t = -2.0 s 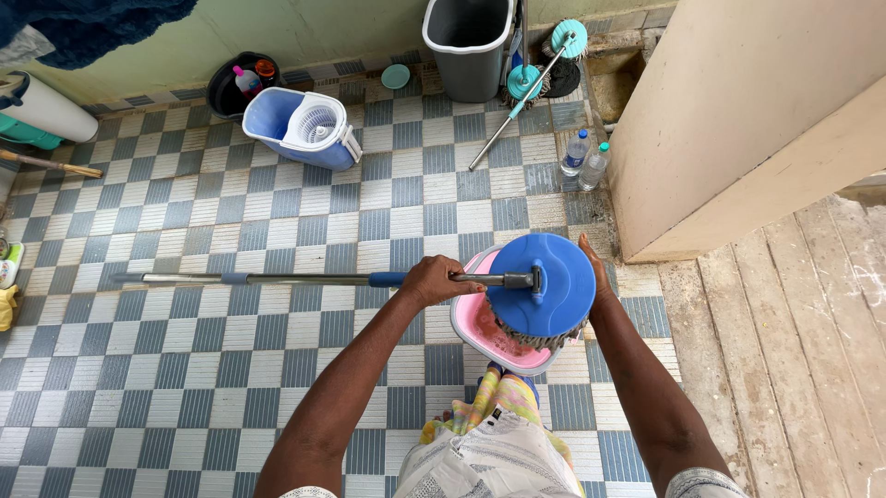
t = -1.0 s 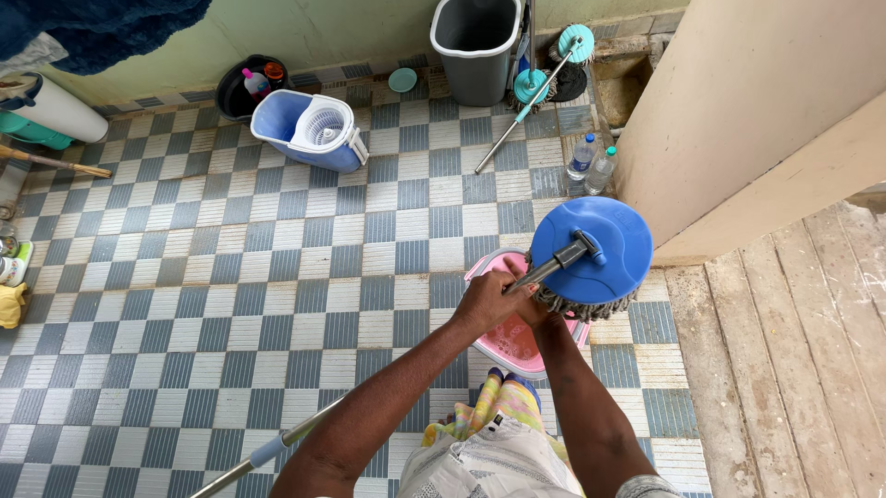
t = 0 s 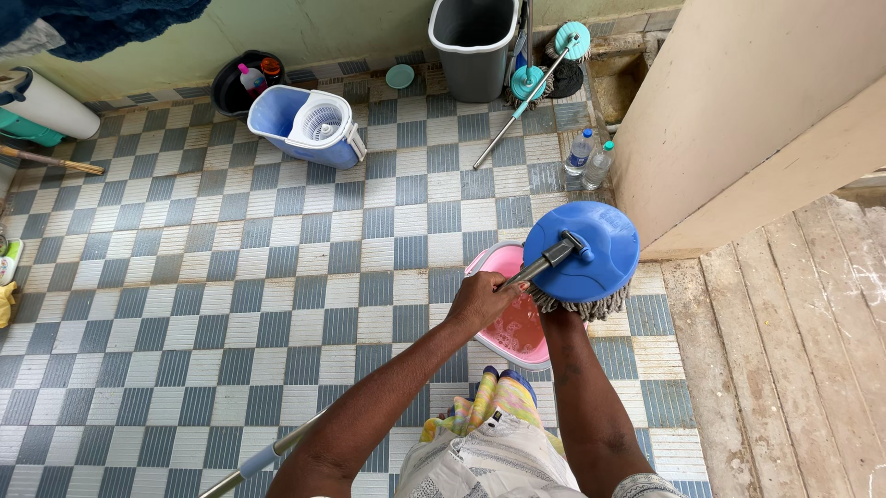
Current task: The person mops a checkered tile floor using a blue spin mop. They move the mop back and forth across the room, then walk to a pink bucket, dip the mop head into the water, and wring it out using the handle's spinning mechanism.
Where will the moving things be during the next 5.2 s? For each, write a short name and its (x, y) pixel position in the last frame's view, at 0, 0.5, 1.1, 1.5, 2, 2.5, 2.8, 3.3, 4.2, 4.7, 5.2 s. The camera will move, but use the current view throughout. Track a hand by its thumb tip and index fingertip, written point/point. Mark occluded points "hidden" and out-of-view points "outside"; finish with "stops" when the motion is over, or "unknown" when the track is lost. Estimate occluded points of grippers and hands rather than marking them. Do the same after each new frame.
blue spin mop with metal handle: (577, 249) (578, 249) (552, 243) (538, 244) (535, 246) (536, 248) (538, 251) (528, 258) (529, 286) (528, 285) (528, 270)
left hand: (526, 288)/(508, 304) (526, 288)/(507, 306) (505, 281)/(489, 293) (495, 281)/(477, 295) (490, 284)/(476, 297) (489, 286)/(474, 298) (491, 287)/(475, 299) (479, 292)/(464, 303) (471, 306)/(456, 308) (466, 305)/(451, 308) (476, 295)/(460, 303)
right hand: (573, 252)/(548, 237) (574, 251)/(544, 235) (621, 290)/(584, 278) (607, 246)/(568, 239) (592, 244)/(571, 235) (589, 251)/(576, 249) (589, 254)/(576, 252) (614, 242)/(585, 242) (571, 247)/(555, 249) (578, 254)/(560, 260) (591, 249)/(561, 251)

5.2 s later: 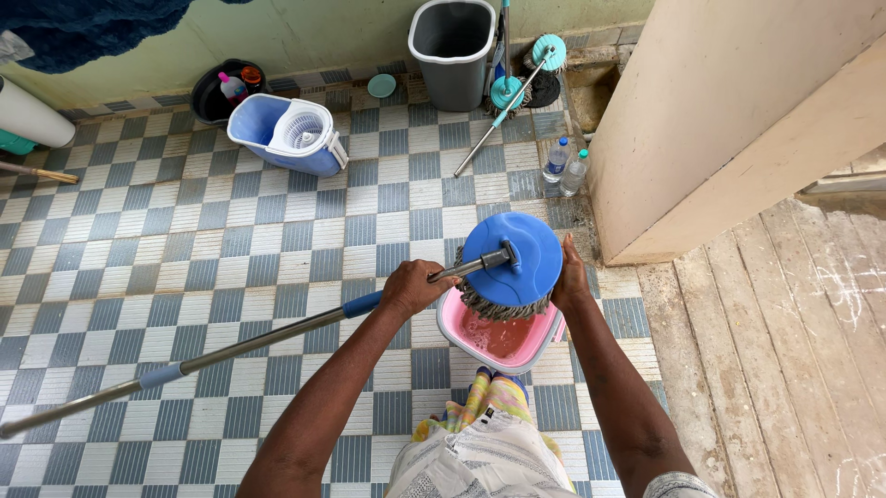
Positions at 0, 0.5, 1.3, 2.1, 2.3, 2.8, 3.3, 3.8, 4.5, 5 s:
blue spin mop with metal handle: (509, 257) (530, 227) (534, 203) (543, 214) (543, 213) (549, 211) (513, 226) (510, 269) (502, 308) (495, 312)
left hand: (458, 283)/(443, 290) (487, 264)/(469, 275) (502, 253)/(488, 271) (507, 257)/(490, 274) (506, 257)/(491, 275) (506, 259)/(496, 277) (464, 266)/(449, 280) (451, 282)/(434, 291) (439, 311)/(413, 312) (434, 314)/(408, 311)
right hand: (570, 236)/(541, 238) (560, 265)/(541, 257) (558, 243)/(534, 223) (562, 225)/(533, 207) (565, 221)/(535, 204) (565, 236)/(530, 224) (571, 222)/(543, 218) (540, 225)/(505, 225) (515, 231)/(496, 230) (500, 239)/(494, 239)

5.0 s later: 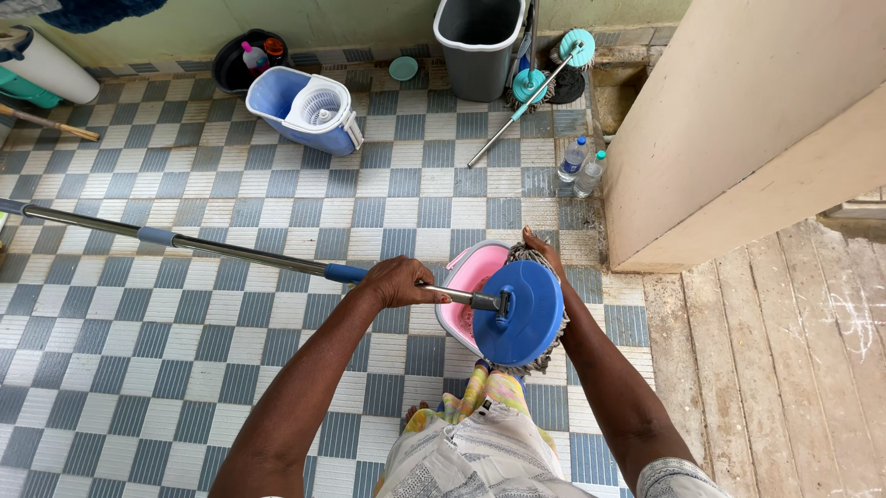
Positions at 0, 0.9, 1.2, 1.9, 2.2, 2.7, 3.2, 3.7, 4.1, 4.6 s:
blue spin mop with metal handle: (509, 310) (495, 304) (493, 297) (492, 265) (489, 262) (485, 258) (476, 250) (474, 250) (503, 239) (530, 234)
left hand: (448, 306)/(422, 301) (434, 307)/(400, 305) (438, 302)/(407, 303) (443, 285)/(418, 296) (441, 282)/(416, 296) (436, 281)/(412, 298) (434, 276)/(410, 292) (440, 280)/(428, 277) (439, 271)/(432, 240) (447, 279)/(441, 265)
right hand: (522, 236)/(515, 236) (512, 234)/(503, 232) (524, 228)/(518, 232) (546, 239)/(517, 244) (544, 237)/(524, 240) (534, 239)/(524, 243) (539, 225)/(519, 230) (485, 249)/(475, 223) (451, 269)/(446, 262) (464, 259)/(463, 251)

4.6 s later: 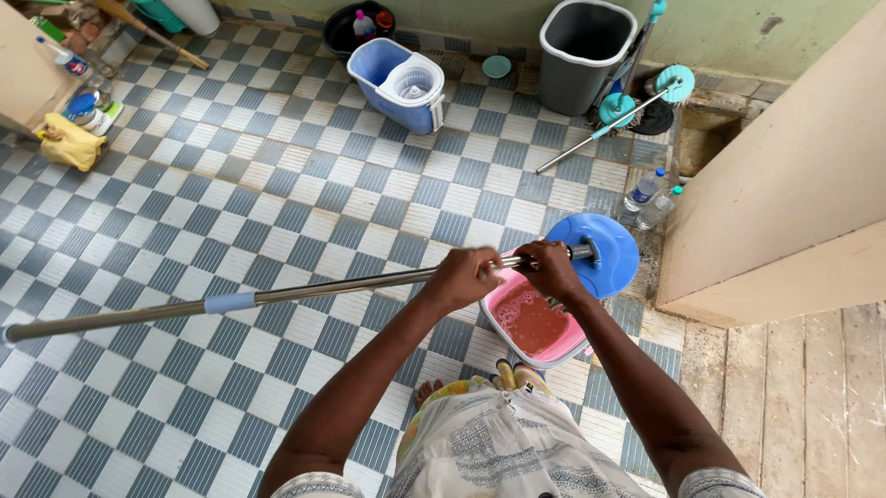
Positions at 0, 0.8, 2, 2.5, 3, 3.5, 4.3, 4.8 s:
blue spin mop with metal handle: (591, 255) (593, 258) (518, 297) (514, 309) (493, 305) (388, 334) (288, 381) (223, 374)
left hand: (498, 285)/(494, 270) (464, 231)/(484, 234) (506, 228)/(509, 242) (517, 230)/(514, 245) (516, 233)/(509, 228) (425, 253)/(411, 248) (340, 320)/(330, 311) (264, 305)/(262, 298)
right hand: (516, 267)/(516, 258) (530, 265)/(531, 253) (514, 222)/(504, 198) (465, 197)/(475, 164) (482, 157)/(486, 132) (372, 192)/(375, 160) (263, 318)/(269, 312) (205, 314)/(211, 310)

